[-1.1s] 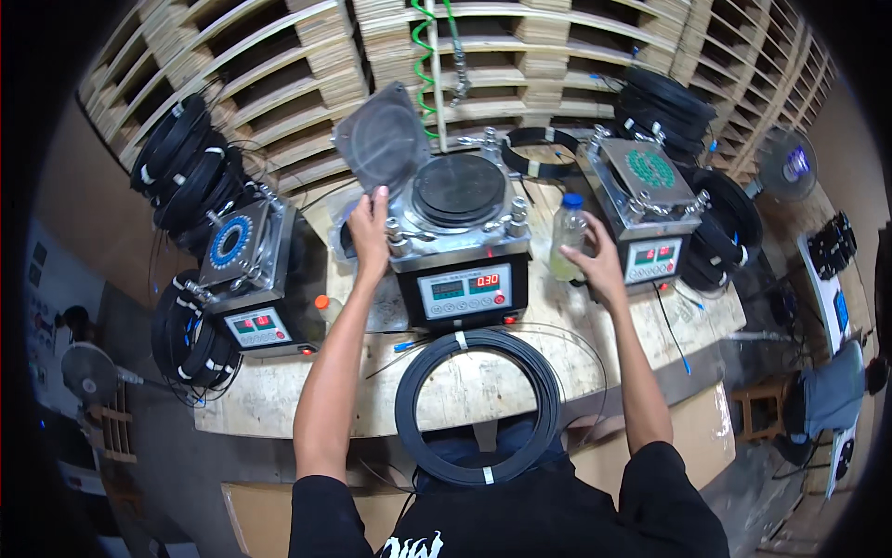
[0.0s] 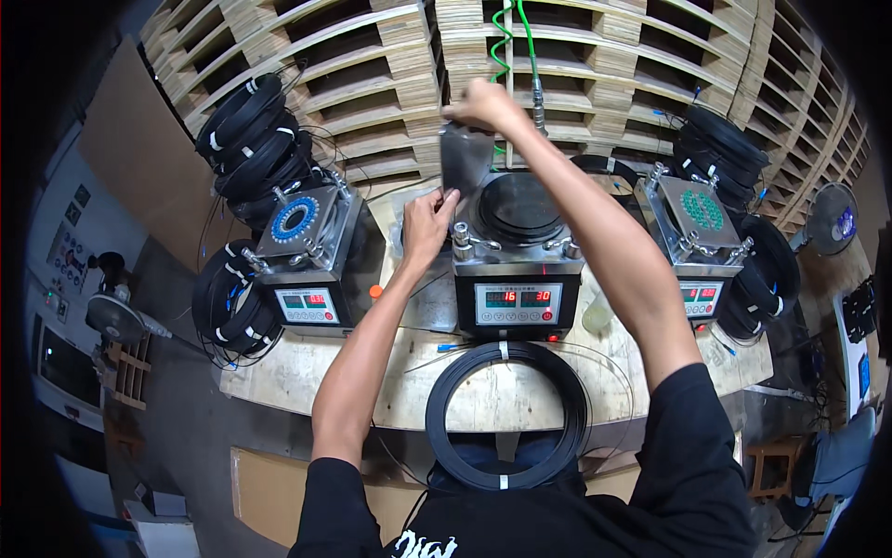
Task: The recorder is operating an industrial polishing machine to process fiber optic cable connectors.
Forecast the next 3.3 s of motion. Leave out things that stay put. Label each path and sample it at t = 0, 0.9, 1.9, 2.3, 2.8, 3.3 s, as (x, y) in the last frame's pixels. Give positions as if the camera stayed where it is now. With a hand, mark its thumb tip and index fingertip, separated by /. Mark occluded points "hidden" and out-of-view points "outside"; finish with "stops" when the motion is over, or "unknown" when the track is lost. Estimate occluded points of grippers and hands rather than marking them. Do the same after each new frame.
coil of black fiber optic cable with white tape: (506, 416) (506, 416) (507, 420) (506, 417) (503, 426) (465, 433)
left hand: (460, 193)/(451, 199) (474, 201)/(463, 186) (470, 367)/(448, 334) (475, 371)/(464, 348) (467, 375)/(457, 354) (422, 368)/(402, 345)
right hand: (441, 111)/(469, 112) (558, 200)/(562, 178) (563, 345)/(575, 334) (537, 374)/(554, 347) (545, 376)/(559, 337) (529, 359)/(526, 315)

